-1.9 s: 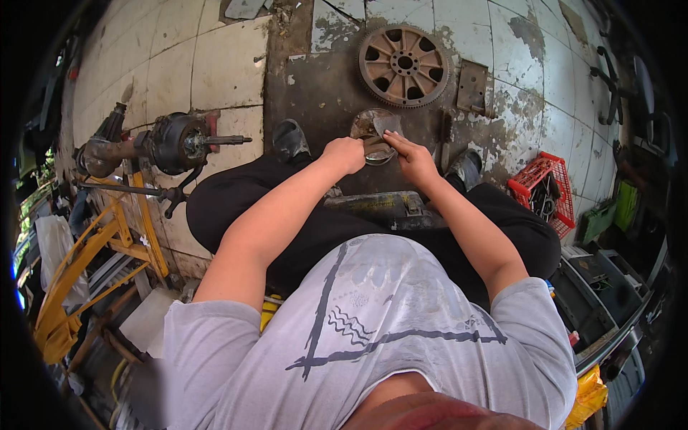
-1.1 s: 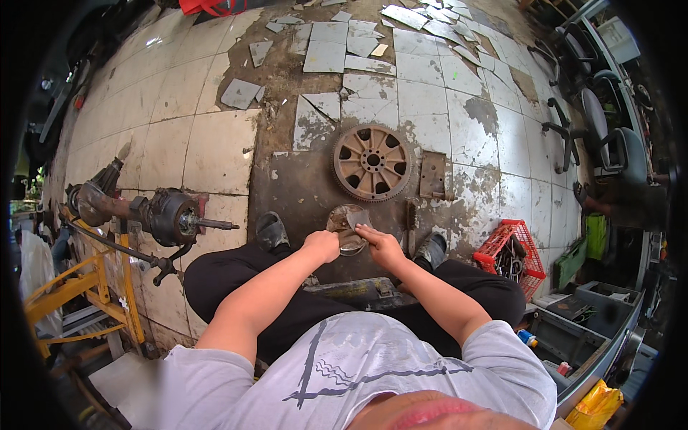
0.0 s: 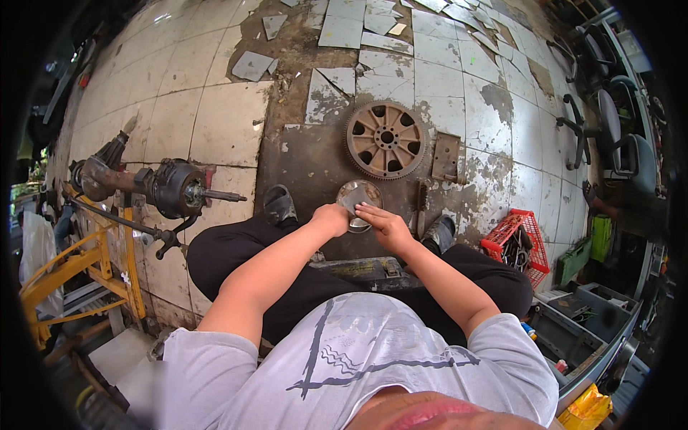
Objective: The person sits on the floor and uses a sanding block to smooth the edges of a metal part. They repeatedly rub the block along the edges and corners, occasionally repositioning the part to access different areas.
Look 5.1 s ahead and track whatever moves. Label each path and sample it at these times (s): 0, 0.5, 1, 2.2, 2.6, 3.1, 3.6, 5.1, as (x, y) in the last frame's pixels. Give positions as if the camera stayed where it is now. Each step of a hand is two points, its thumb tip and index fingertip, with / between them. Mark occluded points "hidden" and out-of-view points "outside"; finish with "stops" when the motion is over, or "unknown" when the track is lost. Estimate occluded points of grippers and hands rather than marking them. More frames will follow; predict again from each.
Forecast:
grey sandpaper piece: (354, 200) (354, 198) (356, 197) (370, 194) (354, 197) stops

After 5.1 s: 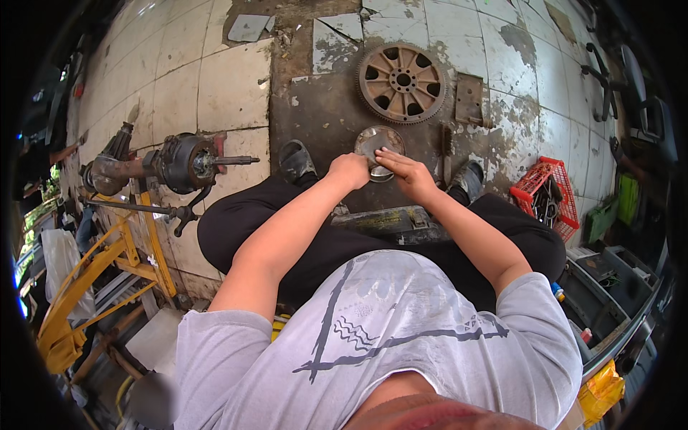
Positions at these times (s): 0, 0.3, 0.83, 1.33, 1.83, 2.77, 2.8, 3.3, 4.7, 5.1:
grey sandpaper piece: (374, 145) (368, 147) (368, 147) (367, 149) (374, 145) (385, 140) (383, 140) (384, 141) (415, 129) (388, 141)
small rusty metal part: (371, 163) hidden hidden hidden (372, 164) (378, 159) (378, 159) (378, 161) (383, 155) (373, 159)
right hand: (400, 172)/(381, 156) (399, 172)/(378, 156) (397, 172)/(377, 157) (396, 172)/(376, 158) (396, 170)/(377, 156) (397, 170)/(377, 156) (396, 170)/(377, 156) (398, 168)/(382, 154) (442, 160)/(425, 136) (398, 171)/(378, 152)

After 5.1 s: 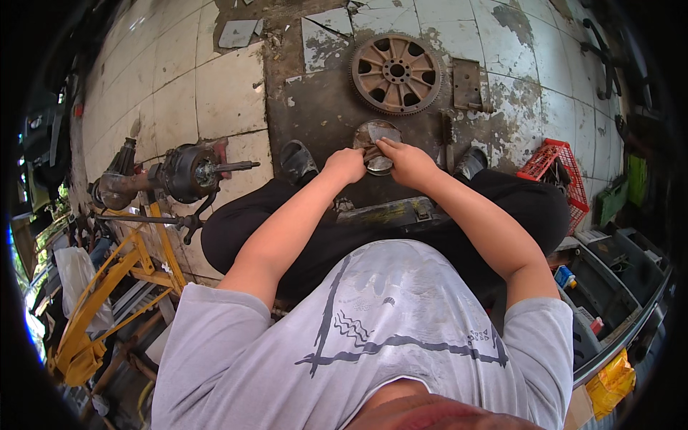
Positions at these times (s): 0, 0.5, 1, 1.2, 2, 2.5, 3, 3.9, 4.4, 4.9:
grey sandpaper piece: (384, 134) (377, 136) (364, 131) (379, 131) (391, 127) (369, 133) (391, 120) (399, 116) (397, 131) (386, 130)
small rusty metal part: (372, 153) (370, 151) (369, 140) (379, 140) (386, 142) (369, 145) (372, 142) (382, 141) (381, 141) (371, 139)
left hand: (359, 167)/(362, 154) (359, 165)/(360, 155) (361, 160)/(361, 155) (364, 159)/(364, 154) (371, 151)/(366, 144) (364, 152)/(361, 146) (354, 153)/(364, 141) (364, 146)/(378, 135) (370, 143)/(372, 135) (363, 144)/(372, 133)
right hand: (396, 163)/(375, 146) (389, 153)/(377, 149) (383, 149)/(379, 147) (397, 141)/(381, 138) (407, 148)/(389, 128) (392, 156)/(374, 136) (401, 146)/(389, 123) (404, 147)/(398, 121) (399, 160)/(386, 136) (398, 157)/(387, 131)

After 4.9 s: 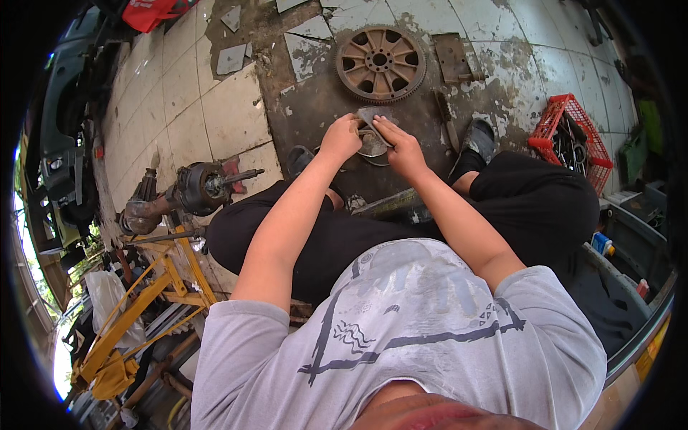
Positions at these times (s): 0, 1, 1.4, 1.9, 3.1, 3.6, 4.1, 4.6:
grey sandpaper piece: (373, 115) (359, 125) (374, 115) (377, 114) (364, 119) (359, 121) stops

